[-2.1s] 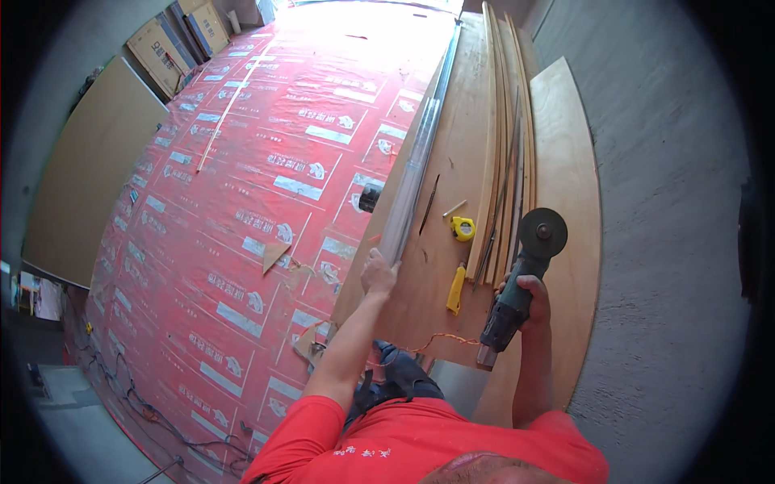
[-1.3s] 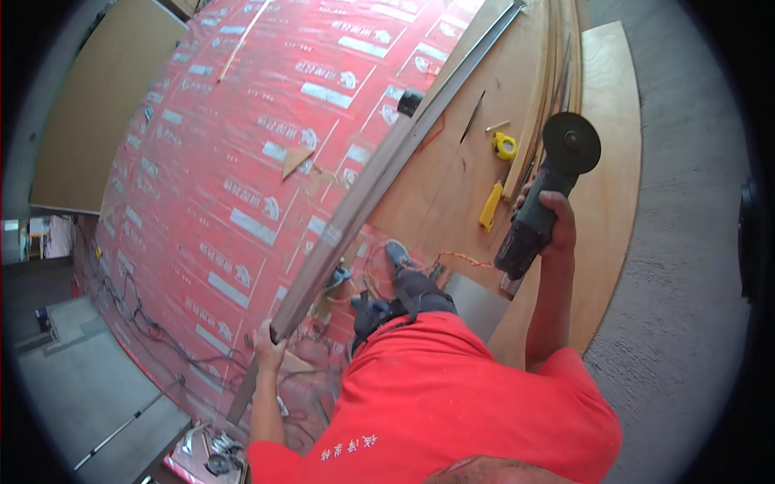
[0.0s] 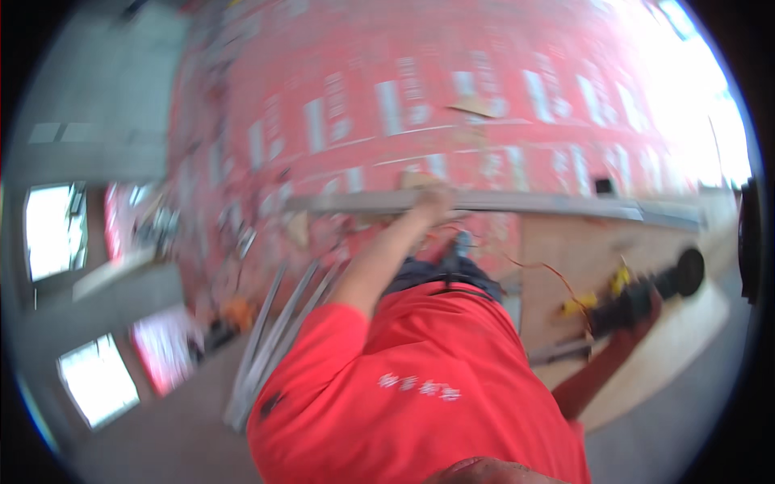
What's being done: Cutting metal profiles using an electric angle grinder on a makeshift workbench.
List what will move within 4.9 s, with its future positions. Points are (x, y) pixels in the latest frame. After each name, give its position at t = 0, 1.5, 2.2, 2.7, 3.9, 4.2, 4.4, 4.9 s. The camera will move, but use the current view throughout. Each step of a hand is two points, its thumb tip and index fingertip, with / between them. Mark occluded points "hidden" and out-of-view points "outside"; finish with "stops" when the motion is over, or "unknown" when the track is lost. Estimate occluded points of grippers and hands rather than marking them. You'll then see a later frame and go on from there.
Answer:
dark green angle grinder: (642, 299) (655, 256) (655, 284) (651, 304) (639, 223) (628, 240) (624, 260) (621, 332)
long silver metal profile: (466, 201) (431, 211) (466, 209) (470, 210) (397, 218) (417, 217) (426, 216) (495, 211)
left hand: (460, 216)/(455, 191) (338, 211)/(305, 208) (424, 215)/(427, 201) (416, 219)/(420, 199) (328, 212)/(323, 211) (326, 213)/(325, 210) (324, 210)/(307, 204) (486, 230)/(489, 196)
right hand: (655, 292)/(642, 274) (665, 249)/(658, 228) (666, 278)/(659, 256) (662, 298)/(655, 278) (651, 209)/(631, 186) (643, 223)/(633, 200) (637, 249)/(625, 226) (629, 328)/(622, 314)

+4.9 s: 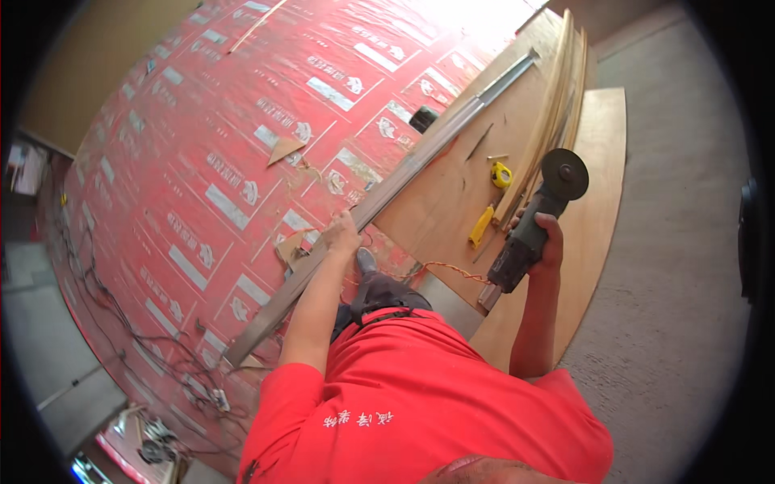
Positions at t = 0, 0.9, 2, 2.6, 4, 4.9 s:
dark green angle grinder: (536, 223) (393, 177) (440, 192) (437, 193) (440, 196) (438, 189)
long silver metal profile: (357, 220) (337, 256) (311, 276) (299, 286) (292, 293) (294, 291)
left hand: (363, 240)/(343, 213) (290, 325)/(274, 308) (319, 281)/(310, 262) (316, 278)/(310, 260) (319, 274)/(311, 256) (318, 271)/(313, 257)
right hand: (540, 214)/(525, 208) (387, 180)/(385, 176) (436, 202)/(439, 191) (434, 204)/(437, 194) (437, 205)/(439, 198) (434, 199)/(437, 194)

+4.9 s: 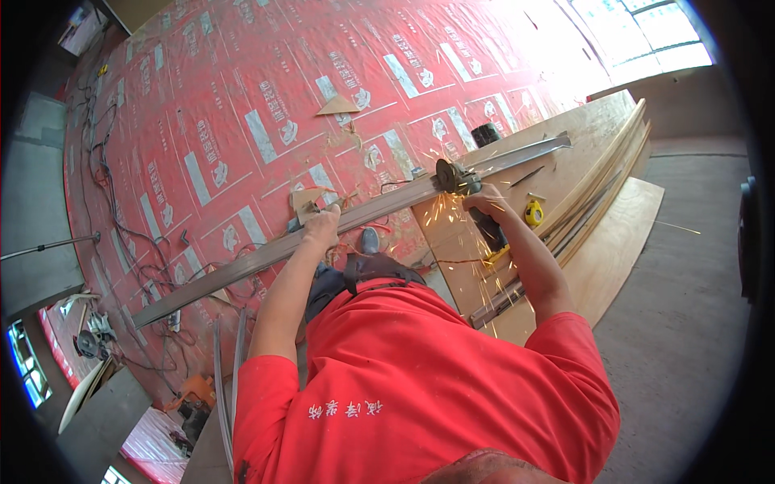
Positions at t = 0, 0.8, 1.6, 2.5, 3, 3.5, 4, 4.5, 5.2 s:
dark green angle grinder: (473, 200) (478, 211) (477, 207) (474, 198) (475, 203) (476, 206) (476, 205) (482, 211) (427, 130)
long silver metal profile: (300, 241) (305, 240) (303, 240) (303, 240) (309, 239) (309, 239) (308, 237) (307, 237) (204, 384)
left hand: (331, 230)/(332, 215) (333, 232)/(333, 216) (333, 231)/(333, 215) (333, 233)/(333, 215) (333, 236)/(332, 215) (332, 236)/(332, 214) (333, 236)/(332, 215) (328, 234)/(326, 213) (199, 383)/(194, 389)
right hand: (467, 207)/(470, 204) (473, 219)/(477, 215) (470, 212)/(476, 210) (468, 206)/(473, 203) (469, 211)/(473, 206) (470, 215)/(476, 211) (469, 213)/(474, 209) (476, 215)/(479, 212) (425, 124)/(417, 125)

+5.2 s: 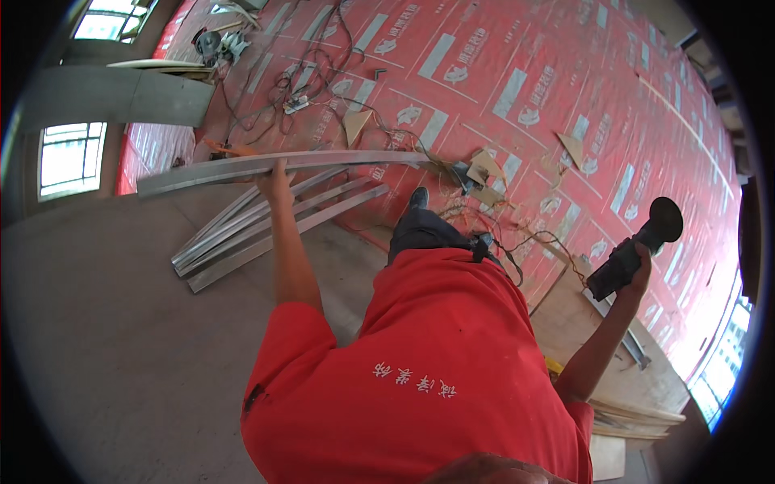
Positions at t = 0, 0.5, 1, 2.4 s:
dark green angle grinder: (633, 252) (615, 190) (572, 181) (489, 166)
long silver metal profile: (285, 161) (298, 240) (290, 222) hidden
left hand: (285, 156)/(270, 154) (293, 232)/(287, 236) (348, 194)/(348, 191) (461, 180)/(457, 172)
right hand: (638, 248)/(631, 241) (617, 178)/(610, 174) (575, 174)/(566, 174) (489, 160)/(484, 159)

